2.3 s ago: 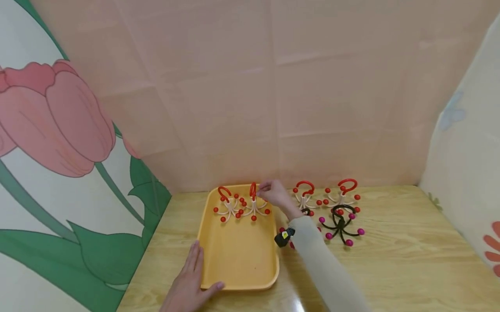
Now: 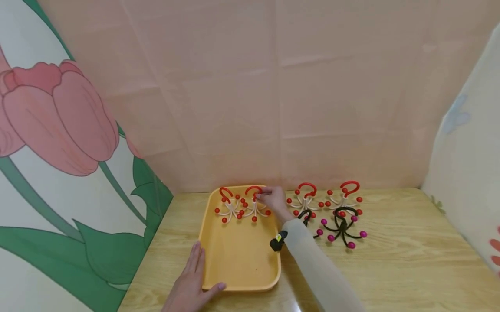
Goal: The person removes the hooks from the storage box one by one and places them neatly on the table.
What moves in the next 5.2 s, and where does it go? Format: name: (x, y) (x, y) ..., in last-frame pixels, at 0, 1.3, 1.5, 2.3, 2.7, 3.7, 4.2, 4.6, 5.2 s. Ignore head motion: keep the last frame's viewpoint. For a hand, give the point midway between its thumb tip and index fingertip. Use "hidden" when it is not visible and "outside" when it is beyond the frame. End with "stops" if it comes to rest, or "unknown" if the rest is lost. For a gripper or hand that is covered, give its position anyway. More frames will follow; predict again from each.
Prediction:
white multi-arm hanger with red hook and beads: (255, 206) (256, 196) (259, 198) (288, 217) (304, 234) (313, 267) stops
right hand: (267, 194) (266, 184) (269, 185) (303, 202) (322, 218) (327, 252) (326, 250) (330, 240) (301, 212)

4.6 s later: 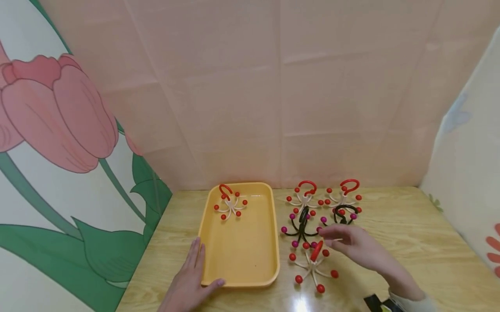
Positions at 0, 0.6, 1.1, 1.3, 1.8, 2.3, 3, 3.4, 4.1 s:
white multi-arm hanger with red hook and beads: (230, 204) (230, 204) (230, 204) (230, 204) (230, 204) (230, 204) (230, 203) (230, 203) (227, 191)
right hand: (329, 238) (301, 211) (269, 190) (259, 188) (249, 186) (246, 191) (235, 195) (236, 191) (235, 177)

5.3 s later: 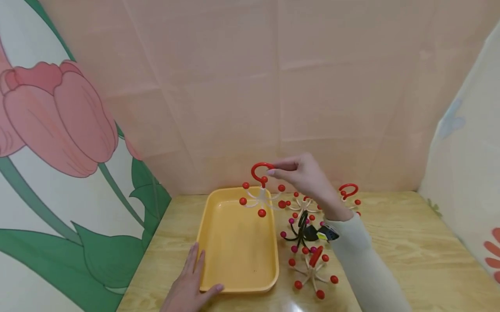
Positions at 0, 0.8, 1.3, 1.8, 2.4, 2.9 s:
white multi-arm hanger with red hook and beads: (263, 192) (319, 215) (354, 239) (364, 260) (366, 269) (364, 270)
right hand: (277, 172) (343, 191) (379, 215) (390, 239) (389, 251) (388, 254)

